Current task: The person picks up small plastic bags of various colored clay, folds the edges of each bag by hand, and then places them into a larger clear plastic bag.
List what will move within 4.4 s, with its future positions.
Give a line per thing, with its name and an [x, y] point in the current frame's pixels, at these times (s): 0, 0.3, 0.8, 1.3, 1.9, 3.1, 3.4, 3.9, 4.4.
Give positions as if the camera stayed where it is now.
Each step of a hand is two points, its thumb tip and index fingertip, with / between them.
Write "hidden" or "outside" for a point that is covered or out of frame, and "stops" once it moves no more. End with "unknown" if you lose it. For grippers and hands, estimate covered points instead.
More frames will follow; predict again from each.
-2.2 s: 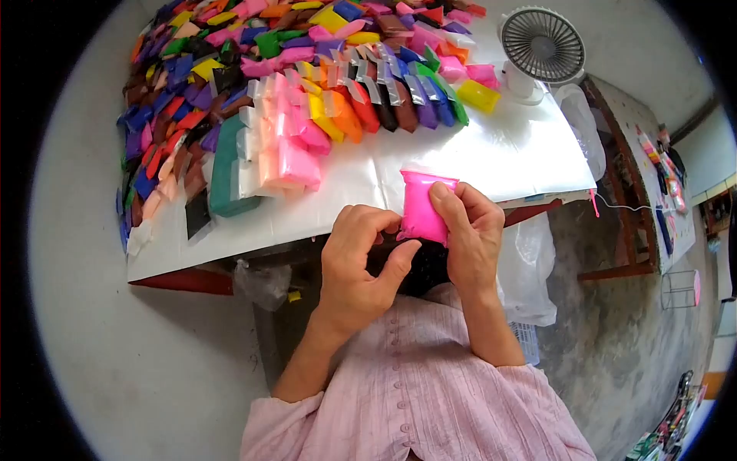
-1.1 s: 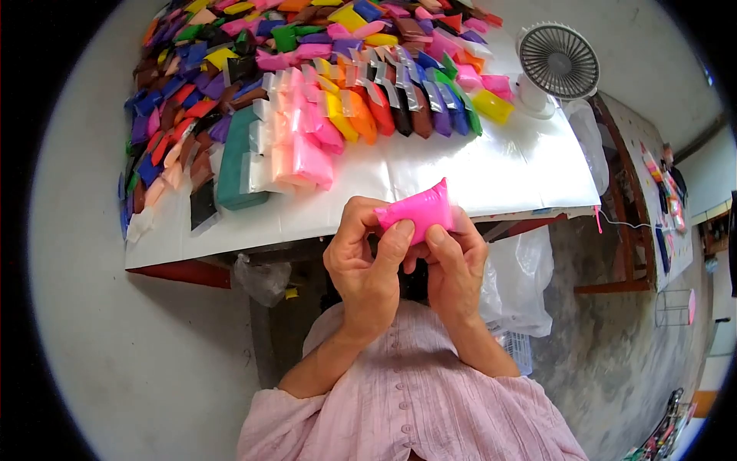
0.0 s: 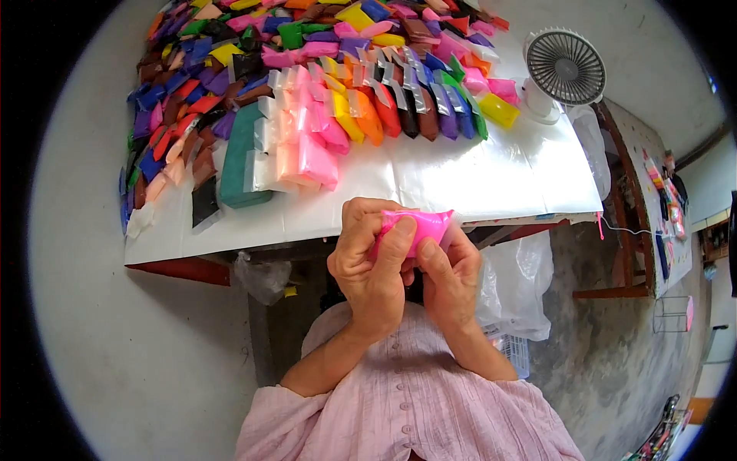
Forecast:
bright pink clay bag: [415, 229] [413, 232] [414, 225] [412, 230] [411, 232] [443, 234] [448, 236] [428, 211] [421, 212]
left hand: [403, 223]/[409, 232] [397, 222]/[407, 233] [412, 237]/[409, 227] [400, 232]/[405, 226] [396, 225]/[400, 233] [406, 241]/[412, 226] [416, 251]/[418, 244] [402, 228]/[402, 224] [407, 236]/[402, 232]
right hand: [424, 242]/[414, 226] [419, 242]/[411, 231] [431, 233]/[418, 226] [423, 239]/[410, 229] [417, 246]/[407, 238] [462, 207]/[450, 230] [452, 195]/[456, 235] [442, 237]/[457, 239] [435, 240]/[451, 246]

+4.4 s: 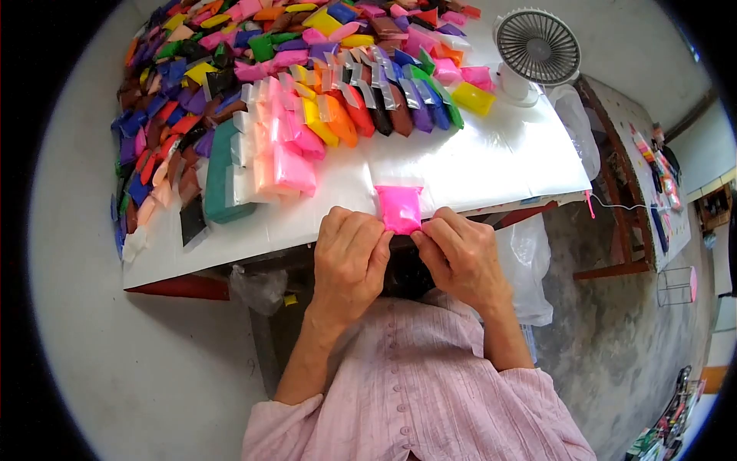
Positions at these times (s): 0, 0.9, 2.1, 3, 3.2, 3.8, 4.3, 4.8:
bright pink clay bag: [400, 209] [366, 195] [310, 159] [315, 163] stops
yellow clay bag: [200, 73] [200, 73] [200, 73] [200, 73] [200, 73] [197, 64] [212, 107] [408, 214]
left hand: [387, 234]/[381, 230] [339, 231]/[335, 218] [290, 219]/[289, 204] [167, 127]/[167, 116] [188, 82]/[186, 88] [199, 68]/[192, 75] [206, 117]/[209, 103] [408, 238]/[393, 201]
right hand: [416, 235]/[433, 240] [375, 211]/[362, 205] [317, 181]/[330, 181] [356, 191]/[368, 193] [359, 189]/[371, 192] [358, 186]/[371, 191] [372, 178]/[380, 177] [408, 205]/[408, 200]

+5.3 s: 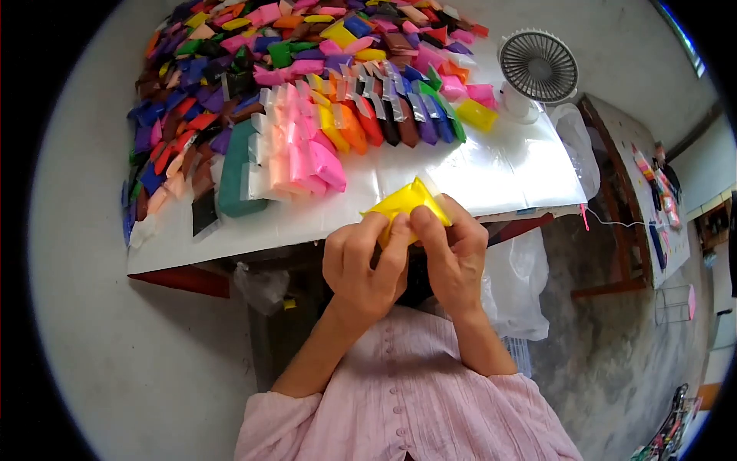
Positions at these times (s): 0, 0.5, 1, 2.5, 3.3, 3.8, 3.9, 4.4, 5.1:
yellow clay bag: [407, 207] [399, 210] [384, 215] [391, 207] [387, 213] [395, 215] [397, 214] [413, 228] [415, 216]
left hand: [397, 235]/[407, 218] [399, 221]/[393, 212] [380, 213]/[378, 221] [375, 212]/[385, 210] [379, 216]/[395, 204] [379, 211]/[386, 210] [379, 208]/[392, 209] [396, 226]/[403, 229] [385, 227]/[397, 228]
right hand: [411, 212]/[415, 221] [420, 212]/[407, 218] [405, 224]/[391, 223] [414, 216]/[394, 221] [411, 220]/[394, 234] [413, 219]/[406, 225] [413, 216]/[410, 226] [421, 207]/[425, 221] [443, 189]/[433, 216]

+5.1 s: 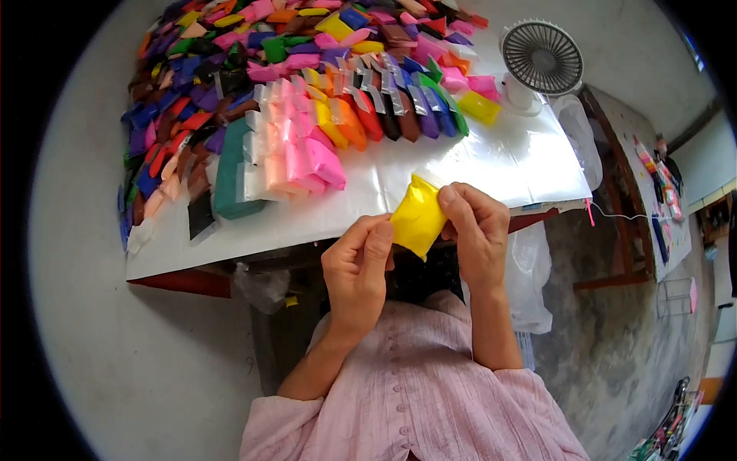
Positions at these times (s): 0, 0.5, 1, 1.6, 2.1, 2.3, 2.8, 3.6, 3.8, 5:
yellow clay bag: [418, 217] [419, 216] [400, 205] [400, 209] [413, 201] [409, 201] [404, 199] [341, 150] [340, 148] [345, 153]
left hand: [387, 227]/[399, 228] [395, 242]/[392, 230] [387, 228]/[382, 227] [388, 239]/[381, 247] [393, 236]/[389, 233] [387, 234]/[384, 231] [359, 222]/[358, 207] [332, 226]/[335, 210] [333, 229]/[337, 213] [195, 102]/[202, 97]
right hand: [447, 186]/[436, 214] [434, 178]/[440, 210] [425, 233]/[434, 227] [424, 233]/[430, 236] [432, 231]/[436, 225] [428, 233]/[432, 225] [394, 219]/[398, 206] [364, 182]/[360, 140] [357, 179]/[354, 139] [408, 173]/[413, 175]

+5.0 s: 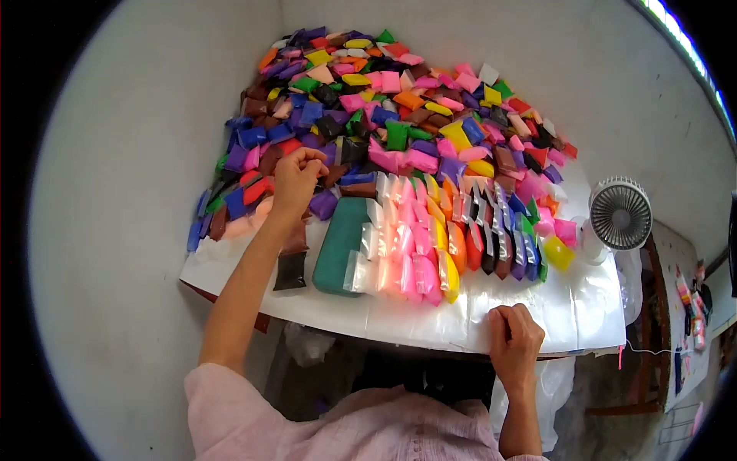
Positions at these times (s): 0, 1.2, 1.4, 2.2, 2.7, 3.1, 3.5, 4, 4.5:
left hand: [318, 161]/[325, 159] outside/[227, 441] [253, 427]/[315, 279] outside outside outside [315, 325]/[359, 166] unknown
right hand: [496, 312]/[499, 314] [308, 350]/[289, 254] [469, 279]/[369, 188] [303, 415]/[310, 421] [311, 419]/[321, 428] [319, 414]/[329, 425] [661, 408]/[664, 381] unknown

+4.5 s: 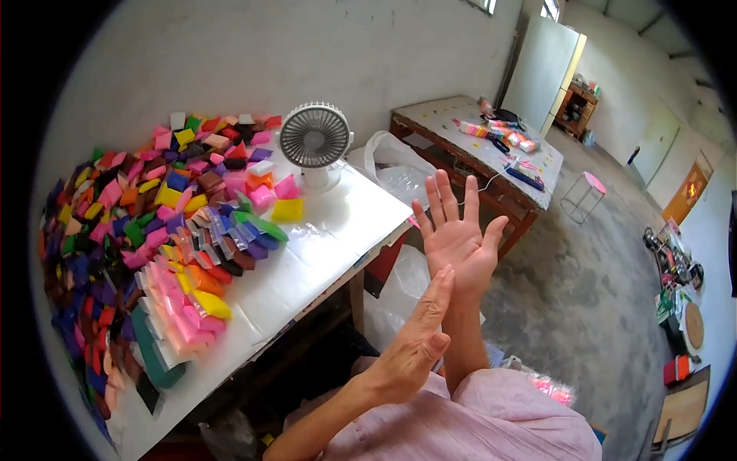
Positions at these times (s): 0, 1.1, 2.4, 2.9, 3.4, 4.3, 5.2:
orange clay bag: [129, 197] [129, 197] [129, 197] [116, 193] [155, 265] [257, 349] [293, 333]
left hand: [446, 340]/[447, 279] [193, 401]/[184, 382] [240, 364]/[234, 354] [244, 365]/[235, 354] [233, 363]/[223, 351] [253, 363]/[241, 353] [285, 345]/[276, 340]
right hand: [511, 217]/[471, 175] [253, 182]/[213, 204] [141, 183]/[141, 176] [118, 199]/[120, 192] [145, 272]/[148, 264] [248, 353]/[247, 344] [293, 353]/[294, 336]

